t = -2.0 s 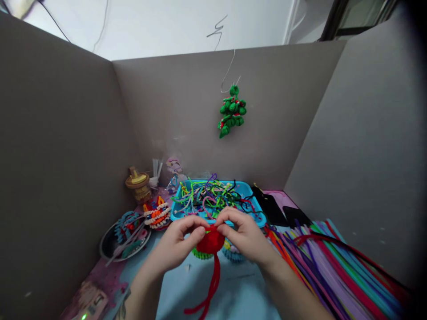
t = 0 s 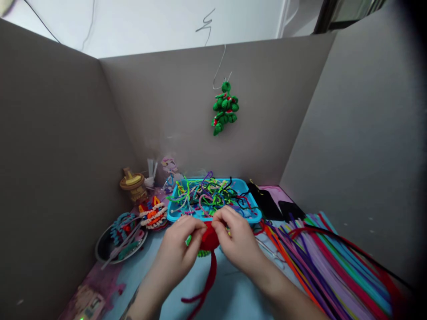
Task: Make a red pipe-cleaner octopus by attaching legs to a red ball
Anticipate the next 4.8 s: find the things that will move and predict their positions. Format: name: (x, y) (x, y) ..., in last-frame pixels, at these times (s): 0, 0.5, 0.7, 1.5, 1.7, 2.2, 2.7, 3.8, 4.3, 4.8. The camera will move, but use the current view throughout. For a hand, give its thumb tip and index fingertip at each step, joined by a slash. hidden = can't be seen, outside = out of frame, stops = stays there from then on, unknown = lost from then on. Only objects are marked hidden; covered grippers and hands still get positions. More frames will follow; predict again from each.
red pipe-cleaner ball with trailing legs: (209, 238) (206, 244) (211, 240) (208, 238) (208, 238) (206, 225) (206, 228) (209, 235) (211, 243) (205, 245)
left hand: (203, 231)/(205, 239) (202, 233)/(204, 244) (204, 233)/(207, 242) (203, 231)/(205, 239) (204, 229)/(205, 239) (200, 221)/(202, 227) (202, 224)/(206, 228) (202, 223)/(205, 230) (205, 236)/(209, 239) (197, 236)/(203, 234)
right hand: (217, 221)/(216, 230) (212, 236)/(215, 247) (216, 230)/(216, 238) (213, 221)/(214, 229) (216, 218)/(216, 227) (213, 221)/(209, 218) (206, 226)/(208, 222) (221, 208)/(215, 216) (215, 229)/(214, 235) (213, 235)/(209, 236)

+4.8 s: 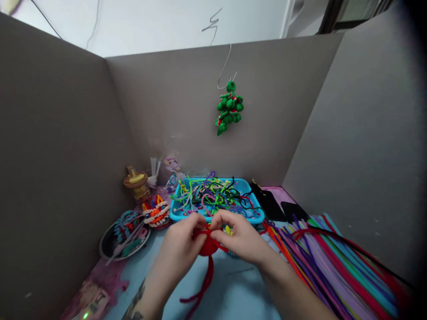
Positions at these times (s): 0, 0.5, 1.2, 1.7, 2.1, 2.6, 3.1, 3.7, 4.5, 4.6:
red pipe-cleaner ball with trailing legs: (209, 244) (213, 238) (209, 234) (211, 235) (211, 240) (212, 234) (214, 228) (213, 228) (212, 227) (213, 231)
left hand: (201, 235)/(206, 233) (211, 233)/(205, 220) (208, 227)/(211, 229) (204, 226)/(211, 219) (207, 228)/(206, 235) (217, 242)/(211, 247) (211, 228)/(209, 235) (207, 226)/(215, 223) (204, 222)/(208, 230) (207, 226)/(211, 232)
right hand: (217, 234)/(213, 235) (216, 231)/(215, 234) (215, 227)/(213, 226) (217, 221)/(224, 219) (218, 225)/(222, 228) (225, 237)/(223, 242) (222, 220)/(228, 225) (220, 219)/(214, 212) (223, 220)/(221, 227) (226, 212)/(227, 221)

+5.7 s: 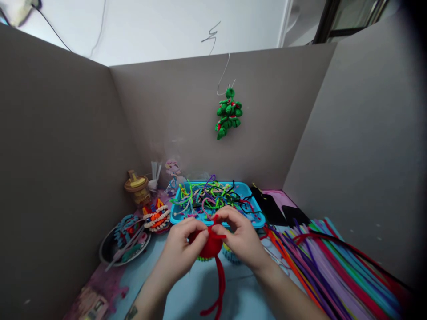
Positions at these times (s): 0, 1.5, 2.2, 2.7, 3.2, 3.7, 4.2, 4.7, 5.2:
red pipe-cleaner ball with trailing legs: (211, 243) (209, 227) (215, 231) (217, 245) (211, 235) (212, 239) (208, 238) (213, 250) (213, 246)
left hand: (207, 232)/(208, 241) (207, 229)/(208, 233) (213, 231)/(214, 234) (209, 236)/(217, 244) (206, 230)/(209, 229) (199, 233)/(211, 233) (199, 222)/(202, 225) (210, 235)/(212, 241) (210, 233)/(215, 238)
right hand: (214, 226)/(214, 225) (215, 229)/(212, 238) (223, 221)/(222, 229) (216, 224)/(221, 232) (215, 226)/(214, 232) (215, 226)/(217, 232) (215, 221)/(211, 225) (212, 231)/(210, 231) (211, 243)/(218, 234)

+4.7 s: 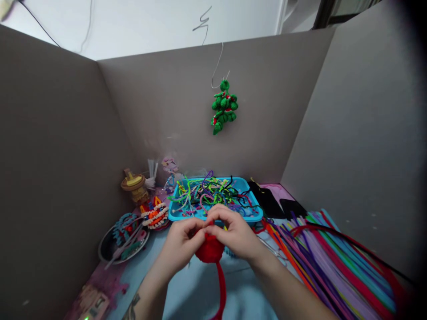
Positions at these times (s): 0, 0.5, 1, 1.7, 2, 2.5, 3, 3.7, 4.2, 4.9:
red pipe-cleaner ball with trailing legs: (209, 246) (209, 242) (206, 244) (207, 237) (207, 241) (207, 239) (198, 231) (209, 235) (210, 233) (211, 229)
left hand: (207, 231)/(208, 237) (207, 230)/(212, 234) (199, 227)/(209, 229) (203, 227)/(205, 233) (201, 227)/(203, 232) (202, 226)/(201, 234) (184, 207)/(183, 215) (203, 225)/(203, 234) (203, 222)/(203, 231) (200, 223)/(200, 231)
right hand: (208, 227)/(206, 228) (207, 239)/(214, 230) (208, 237)/(213, 239) (211, 222)/(206, 216) (207, 222)/(208, 215) (210, 218)/(214, 222) (204, 224)/(201, 220) (209, 227)/(208, 231) (213, 222)/(211, 228) (216, 219)/(213, 218)

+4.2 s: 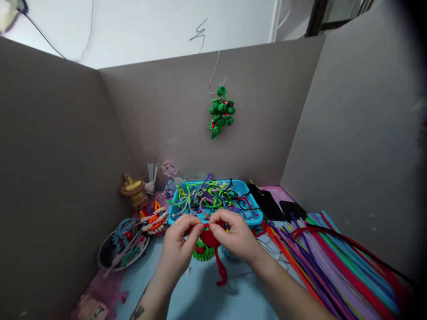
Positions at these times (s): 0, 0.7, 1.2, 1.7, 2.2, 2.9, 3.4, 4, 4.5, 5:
left hand: (203, 225)/(203, 235) (200, 227)/(200, 235) (202, 232)/(205, 241) (203, 232)/(206, 242) (195, 222)/(192, 230) (199, 227)/(202, 234) (203, 228)/(204, 236) (201, 226)/(201, 236) (196, 221)/(196, 230) (202, 225)/(200, 238)
right hand: (212, 226)/(211, 232) (216, 222)/(212, 222) (216, 236)/(215, 241) (219, 238)/(217, 240) (214, 230)/(211, 230) (214, 223)/(216, 230) (211, 221)/(214, 229) (215, 228)/(213, 232) (212, 223)/(215, 229) (215, 229)/(213, 233)

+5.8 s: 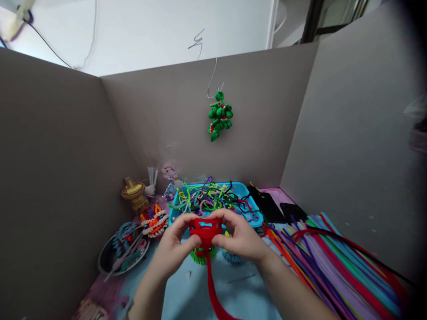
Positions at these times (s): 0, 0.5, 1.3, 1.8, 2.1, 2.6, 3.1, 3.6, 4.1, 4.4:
red pipe-cleaner ball with trailing legs: (206, 232) (206, 231) (207, 248) (205, 241) (204, 227) (207, 225) (203, 227) (200, 233) (203, 244) (201, 244)
left hand: (201, 235)/(199, 222) (200, 233)/(199, 221) (204, 238)/(201, 239) (209, 239)/(210, 241) (207, 237)/(207, 241) (206, 241)/(213, 242) (203, 239)/(200, 245) (202, 240)/(205, 247) (204, 242)/(206, 250) (202, 243)/(202, 253)
right hand: (212, 240)/(207, 221) (211, 237)/(207, 220) (211, 238)/(211, 239) (210, 231)/(210, 235) (210, 230)/(212, 239) (210, 243)/(214, 245) (212, 235)/(209, 241) (208, 235)/(205, 240) (209, 232)/(204, 237) (207, 237)/(202, 242)

